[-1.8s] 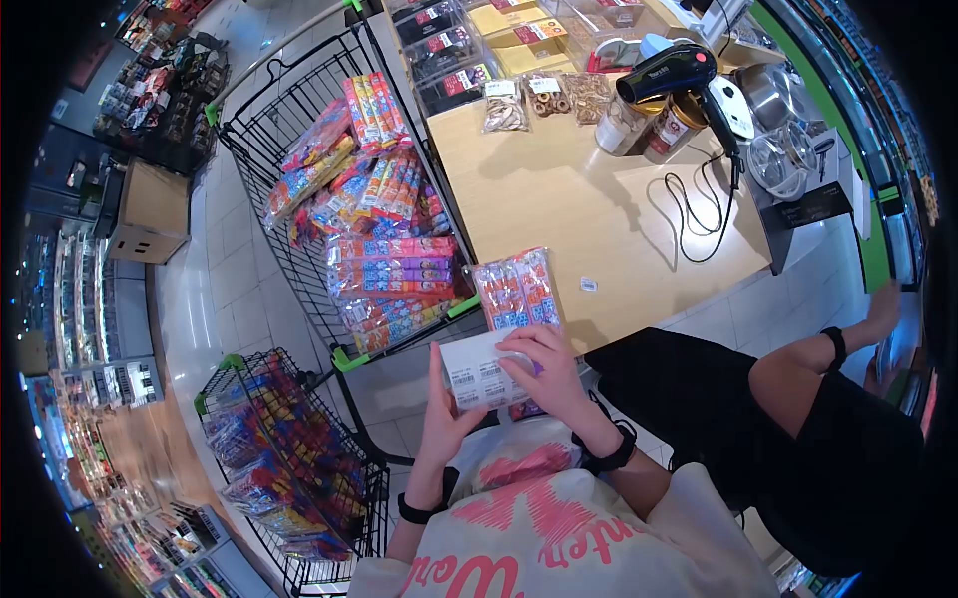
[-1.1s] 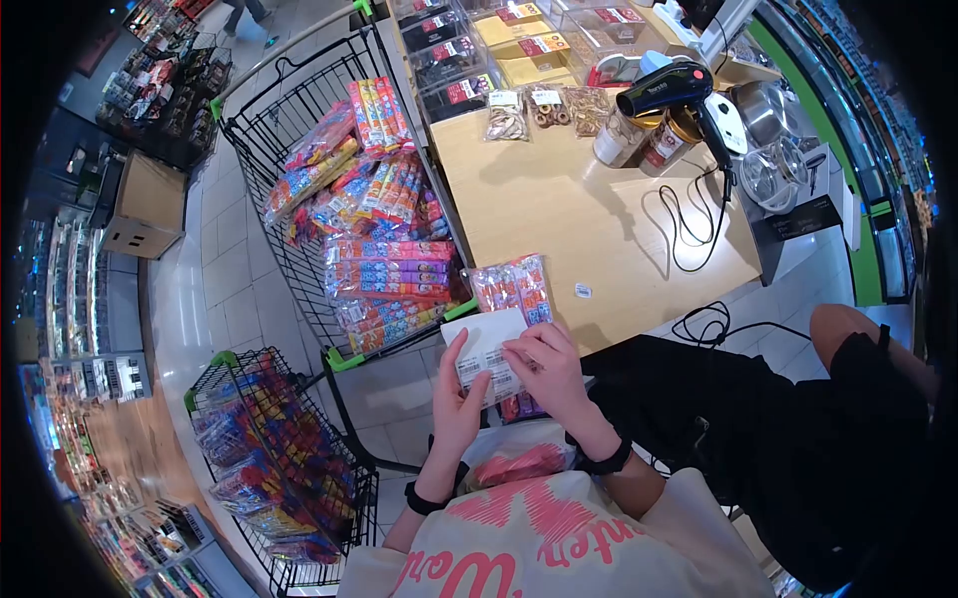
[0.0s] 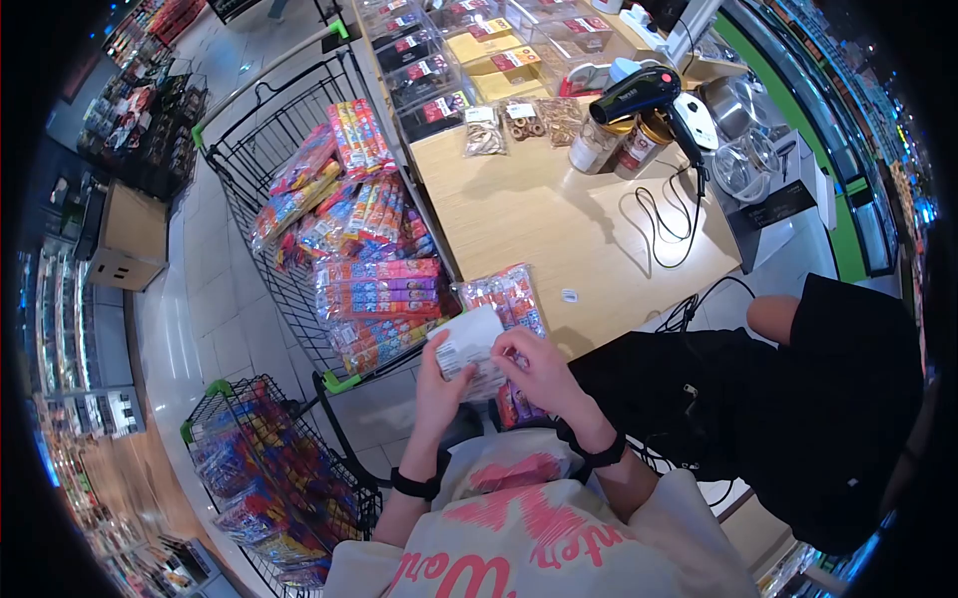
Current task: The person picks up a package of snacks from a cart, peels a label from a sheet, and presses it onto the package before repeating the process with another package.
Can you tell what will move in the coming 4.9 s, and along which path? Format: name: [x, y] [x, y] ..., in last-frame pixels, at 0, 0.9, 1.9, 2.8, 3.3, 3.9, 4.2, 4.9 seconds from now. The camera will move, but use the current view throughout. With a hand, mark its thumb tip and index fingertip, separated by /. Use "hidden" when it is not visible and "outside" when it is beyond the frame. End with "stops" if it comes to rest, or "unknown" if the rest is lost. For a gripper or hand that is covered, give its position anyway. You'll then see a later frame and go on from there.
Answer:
white barcode label sheet: [469, 347] [469, 359] [461, 364] [445, 374] [467, 384] hidden hidden [534, 376]
clear pack of colorful ice pops: [512, 321] [512, 321] [512, 321] [512, 321] [542, 364] [541, 371] [539, 387] [310, 542]
small barcode sticker: [495, 356] [509, 288] [511, 277] [511, 277] [492, 287] [490, 311] [504, 315] hidden
left hand: [471, 369]/[448, 334] [471, 385]/[444, 351] [458, 391]/[434, 353] [449, 399]/[442, 383] [470, 393]/[479, 381] [498, 404]/[491, 390] [499, 415]/[496, 402] [300, 564]/[299, 548]
right hand: [501, 354]/[506, 348] [520, 278]/[522, 281] [508, 314]/[503, 289] [564, 394]/[570, 379] [541, 417]/[538, 390] [538, 409]/[527, 399] [539, 419]/[532, 400] [558, 392]/[562, 370]

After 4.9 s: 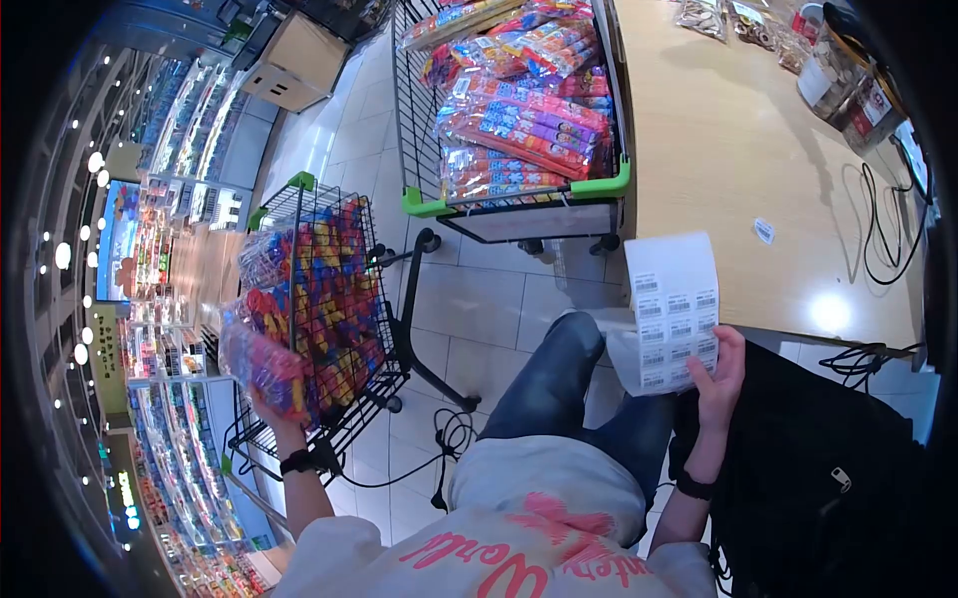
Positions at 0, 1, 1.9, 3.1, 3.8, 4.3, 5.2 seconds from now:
white barcode label sheet: [672, 314] [677, 302] [665, 317] [718, 310] [722, 326] stops
clear pack of colorful ice pops: [524, 126] [524, 126] [529, 123] [599, 112] [644, 140] [655, 148] [653, 146]
left hand: [251, 383]/[265, 368] [275, 436]/[264, 420] [503, 133]/[496, 138] [582, 79]/[568, 67] [640, 85]/[637, 81] [656, 91]/[649, 87] [651, 94]/[646, 85]
right hand: [691, 359]/[714, 329] [687, 357]/[709, 329] [669, 372]/[686, 344] [719, 367]/[731, 351] [714, 385]/[726, 368] stops

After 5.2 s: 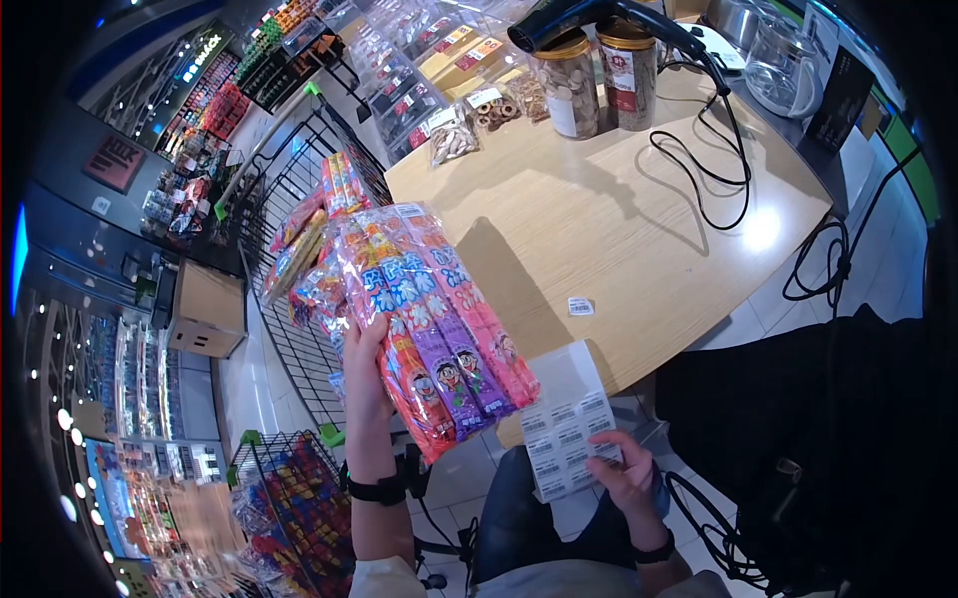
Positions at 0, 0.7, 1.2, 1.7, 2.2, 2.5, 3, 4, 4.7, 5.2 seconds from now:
white barcode label sheet: [569, 422] [553, 427] [558, 430] [559, 432] [557, 432] [556, 434] [554, 434] [547, 428] [573, 428] [549, 500]
clear pack of colorful ice pops: [431, 327] [437, 333] [437, 338] [432, 340] [430, 339] [431, 339] [430, 341] hidden [434, 326] [373, 325]
left hand: [378, 318]/[384, 300] [382, 326]/[392, 312] [380, 332]/[387, 315] [375, 334]/[383, 322] stops
right hand: [590, 463]/[593, 444] [579, 467]/[582, 450] [582, 472]/[586, 453] [582, 471]/[584, 452] [581, 472]/[584, 454] [580, 473]/[583, 455] [578, 476]/[580, 457] [577, 469]/[577, 451] [597, 471]/[600, 453] [601, 517]/[596, 498]

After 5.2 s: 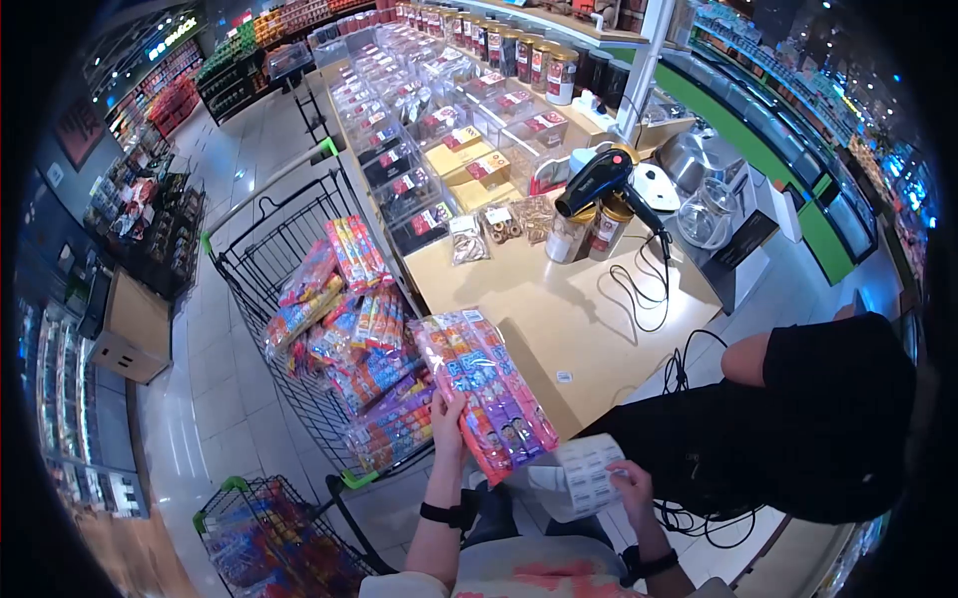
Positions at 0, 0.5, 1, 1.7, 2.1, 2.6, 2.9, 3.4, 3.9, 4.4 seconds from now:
white barcode label sheet: [584, 475] [550, 437] [528, 415] [450, 409] [440, 398] [402, 404] [377, 397] [370, 415] [363, 433] [357, 449]
clear pack of colorful ice pops: [481, 392] [452, 397] [459, 397] [490, 383] [488, 379] [475, 393] [448, 412] [390, 445] [399, 447] [464, 422]
left hand: [461, 395]/[456, 386] [443, 398]/[431, 387] [446, 395]/[433, 385] [496, 382]/[477, 370] [449, 425]/[420, 405] [453, 433]/[411, 401] [438, 437]/[415, 409] [372, 480]/[359, 447] [386, 483]/[367, 453] [373, 467]/[355, 435]
right hand: [613, 477]/[608, 468] [559, 439]/[558, 414] [527, 404]/[521, 385] [524, 379]/[506, 391] [515, 380]/[495, 389] [494, 393]/[473, 403] [474, 413]/[457, 423] [410, 456]/[398, 456] [429, 455]/[416, 461] [496, 435]/[479, 430]

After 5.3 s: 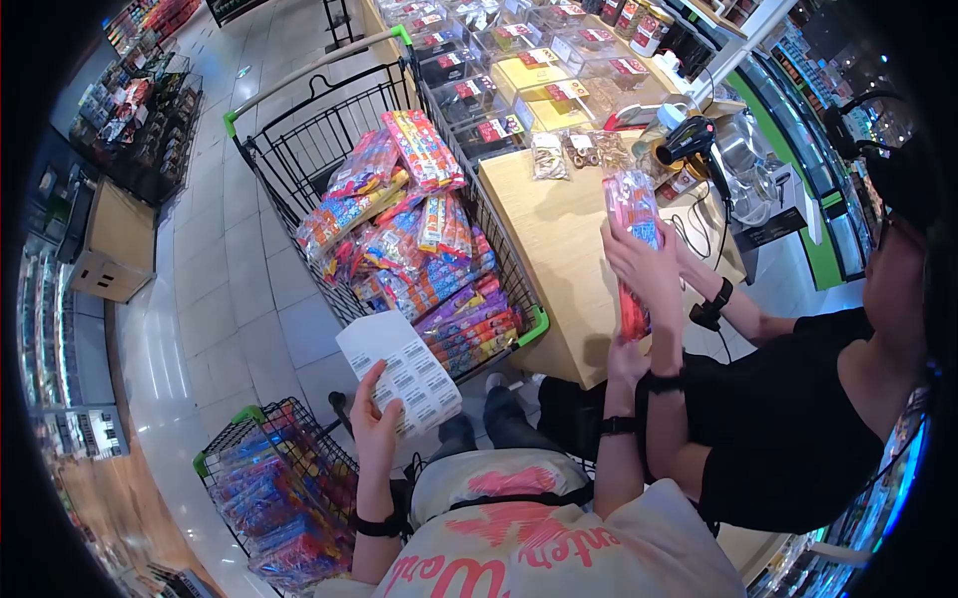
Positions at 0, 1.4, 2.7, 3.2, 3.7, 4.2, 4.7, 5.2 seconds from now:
white barcode label sheet: [400, 372] [374, 381] [373, 334] [401, 354] [428, 374] [391, 390] [456, 330] [451, 313]
clear pack of colorful ice pops: [445, 224] [441, 226] [403, 315] [435, 367] [510, 346] [548, 348] [579, 363] [579, 351]
left hand: [398, 404]/[385, 366] [381, 423]/[360, 390] [479, 382]/[422, 348] [438, 400]/[431, 383] [445, 396]/[421, 364] [392, 425]/[376, 390] [454, 355]/[403, 305] [457, 346]/[395, 306]
right hand: [651, 329]/[639, 307] [447, 267]/[464, 222] [407, 376]/[447, 360] [487, 371]/[482, 356] [541, 346]/[512, 356] [580, 349]/[542, 364] [609, 355]/[570, 376] [607, 351]/[566, 372]

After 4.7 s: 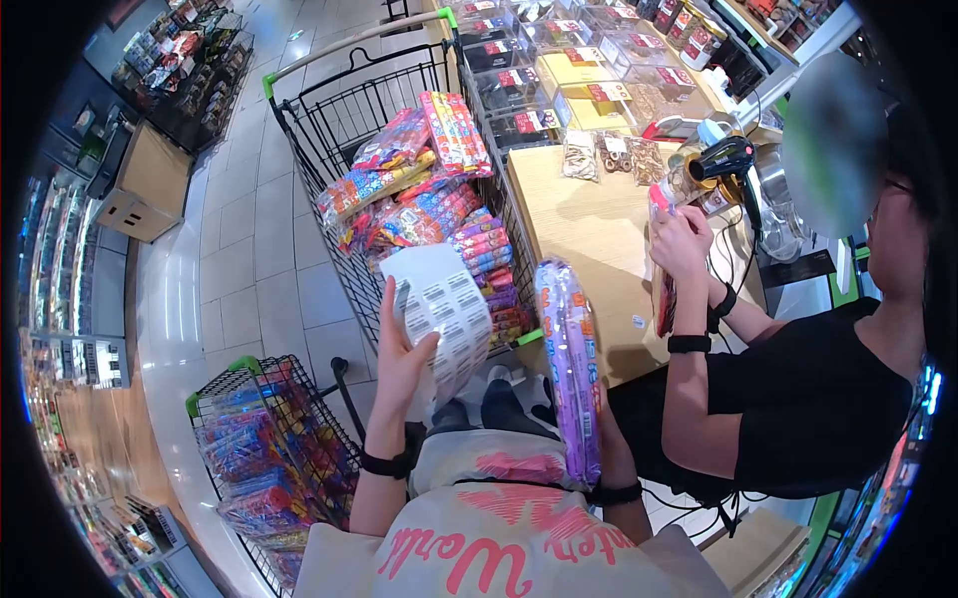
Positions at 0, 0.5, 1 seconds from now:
clear pack of colorful ice pops: [569, 371] [571, 358] [494, 344]
left hand: [436, 338]/[394, 281] [439, 330]/[386, 280] [449, 359]/[438, 329]
right hand: [600, 368]/[557, 382] [599, 363]/[554, 378] [533, 345]/[509, 360]

